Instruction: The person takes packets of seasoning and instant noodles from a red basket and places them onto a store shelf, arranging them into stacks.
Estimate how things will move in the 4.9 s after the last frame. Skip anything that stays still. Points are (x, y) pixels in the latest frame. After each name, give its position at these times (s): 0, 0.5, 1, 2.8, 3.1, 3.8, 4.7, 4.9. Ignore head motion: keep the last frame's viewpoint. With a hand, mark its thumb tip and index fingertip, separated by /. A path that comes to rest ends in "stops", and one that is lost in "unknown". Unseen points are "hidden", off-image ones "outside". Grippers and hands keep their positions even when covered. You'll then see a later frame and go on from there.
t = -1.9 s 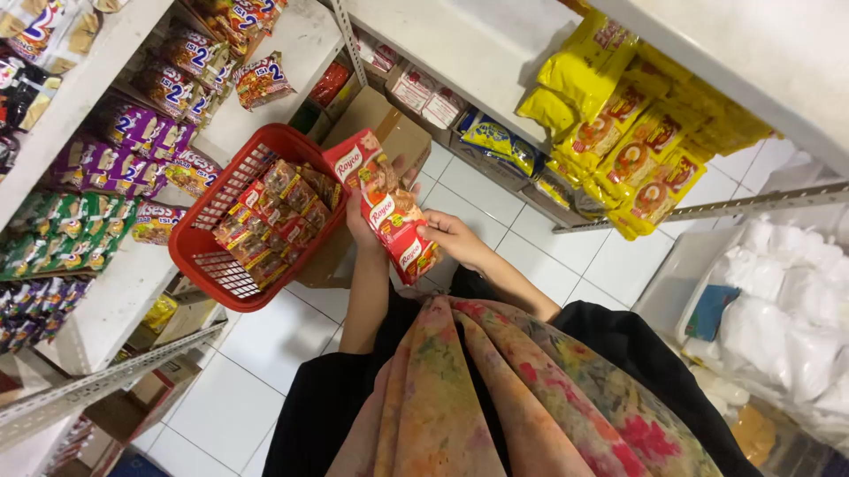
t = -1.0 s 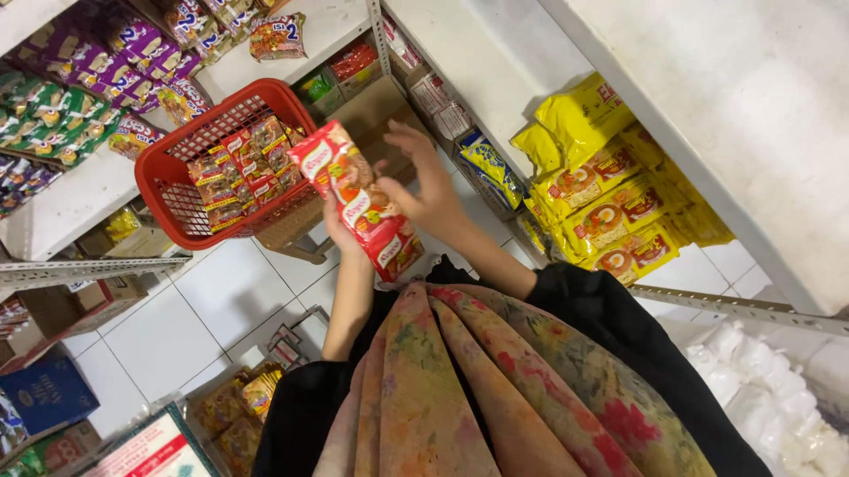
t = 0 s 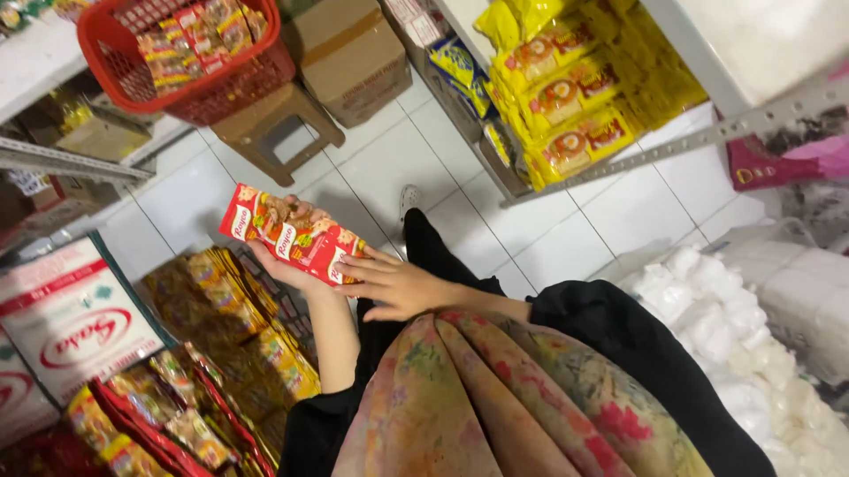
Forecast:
red Royco seasoning sachet strip: (295, 238) (409, 251) (353, 255) hidden outside outside hidden hidden
left hand: (246, 237)/(268, 200) (383, 249)/(409, 209) (316, 269)/(334, 208) outside outside outside (354, 334)/(316, 318) (384, 278)/(358, 253)
right hand: (368, 320)/(343, 289) (422, 263)/(425, 205) (434, 321)/(404, 295) unknown

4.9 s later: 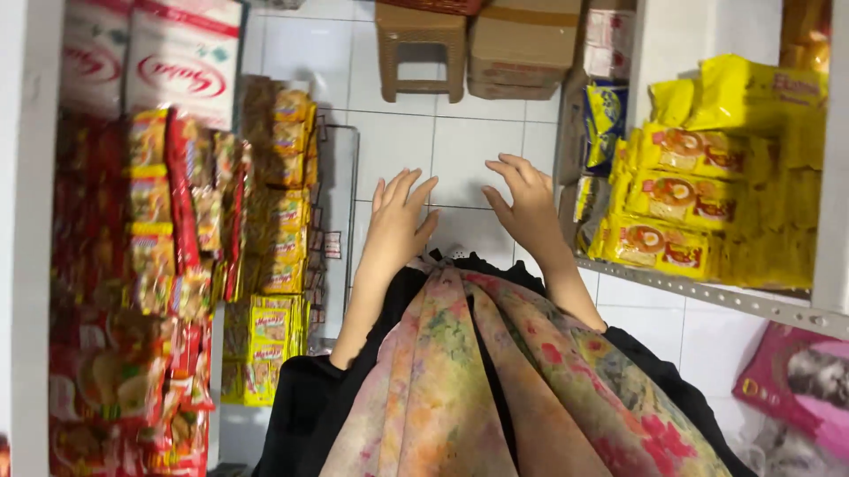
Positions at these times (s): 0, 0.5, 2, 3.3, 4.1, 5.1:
red Royco seasoning sachet strip: hidden hidden outside outside outside (223, 389)
left hand: (437, 215)/(434, 179) (442, 143)/(443, 115) outside outside outside (203, 436)/(169, 381)
right hand: (485, 191)/(490, 164) (475, 118)/(477, 97) outside outside (446, 115)/(444, 62) (362, 295)/(332, 268)

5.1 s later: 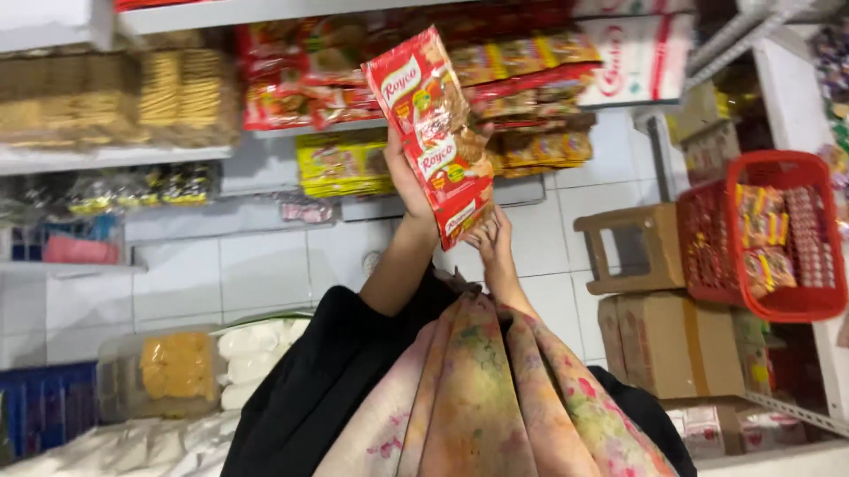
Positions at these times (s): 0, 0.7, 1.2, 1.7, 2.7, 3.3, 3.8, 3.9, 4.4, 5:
red Royco seasoning sachet strip: (432, 139) outside outside outside hidden hidden hidden hidden hidden hidden
yellow-banded Sedaap seasoning sachet strip: (756, 269) (756, 269) (756, 269) (756, 269) (756, 269) (756, 269) (756, 269) (756, 269) (756, 266) (786, 247)
left hand: (388, 129)/(443, 95) outside outside outside (599, 264)/(619, 255) (697, 275)/(711, 276) (739, 257)/(745, 258) (735, 262)/(741, 263) (704, 265)/(723, 263) (744, 218)/(730, 243)
right hand: (480, 240)/(495, 208) outside outside unknown

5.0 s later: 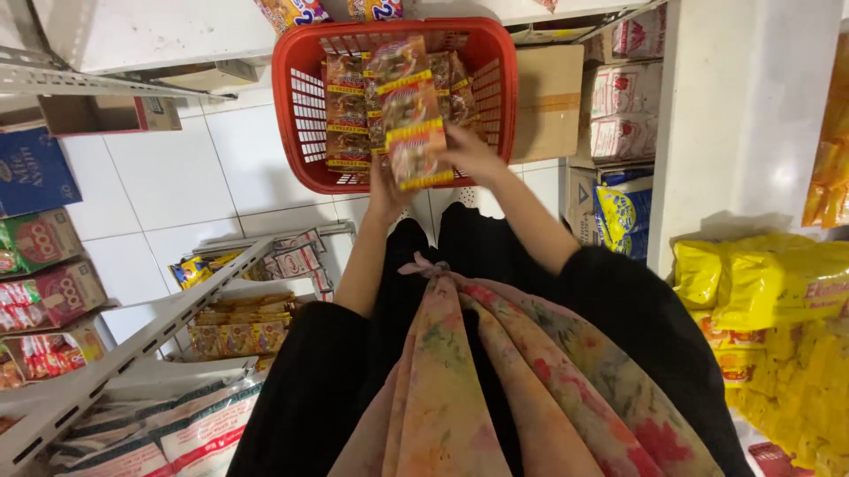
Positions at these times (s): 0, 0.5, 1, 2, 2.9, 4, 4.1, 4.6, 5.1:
yellow-banded Sedaap seasoning sachet strip: (411, 114) (449, 208) (511, 265) (351, 460) outside outside outside outside outside
left hand: (374, 157)/(404, 151) (433, 183)/(458, 177) (479, 275)/(535, 229) (329, 474)/(332, 416) outside outside outside outside outside
right hand: (432, 158)/(430, 128) (477, 241)/(494, 221) (522, 314)/(542, 270) (475, 435)/(457, 445) outside outside outside outside outside

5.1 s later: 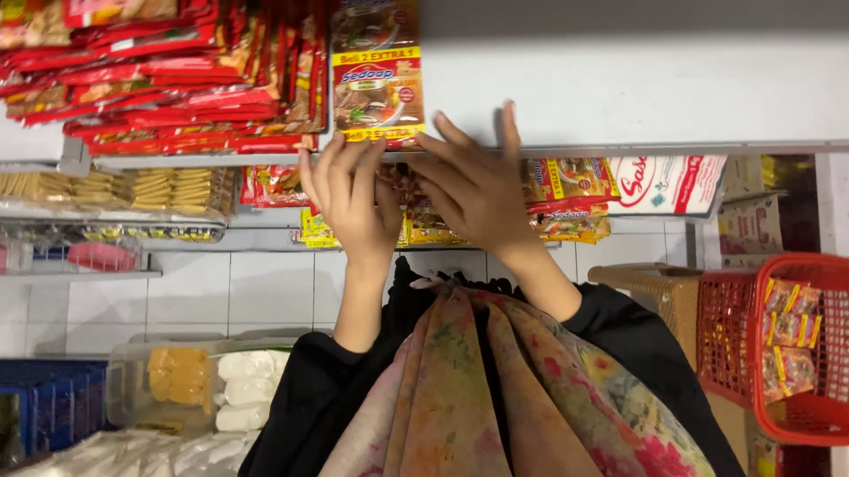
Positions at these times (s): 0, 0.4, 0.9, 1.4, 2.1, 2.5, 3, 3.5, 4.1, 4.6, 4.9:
folded bunch of Sedaap seasoning sachets: (792, 330) (792, 330) (792, 330) (792, 330) (796, 336) (809, 336) outside outside outside outside outside
left hand: (377, 176)/(387, 142) (576, 255)/(607, 247) (739, 338)/(760, 340) (738, 345)/(749, 336) (724, 320)/(713, 301) (745, 306)/(734, 304) (839, 306)/(808, 327) outside outside outside outside
right hand: (428, 175)/(420, 152) (631, 269)/(633, 253) (743, 382)/(758, 374) (742, 377)/(742, 374) (733, 320)/(718, 330) (738, 328)/(723, 331) (785, 384)/(792, 379) (842, 422)/(817, 421) outside outside outside

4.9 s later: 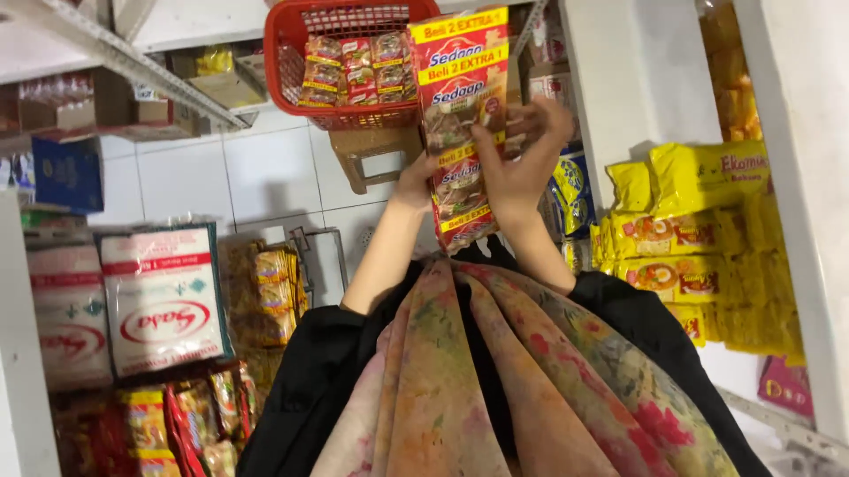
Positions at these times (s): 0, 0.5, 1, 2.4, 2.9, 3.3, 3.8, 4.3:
folded bunch of Sedaap seasoning sachets: (463, 130) (388, 183) outside outside outside outside outside hidden
left hand: (433, 153)/(468, 136) (367, 199)/(392, 166) outside/(145, 433) outside outside outside (209, 441)/(117, 470) (349, 235)/(330, 194)
right hand: (485, 124)/(523, 99) (380, 243)/(368, 186) (329, 332)/(288, 307) outside outside outside (217, 415)/(144, 403) (350, 232)/(328, 180)

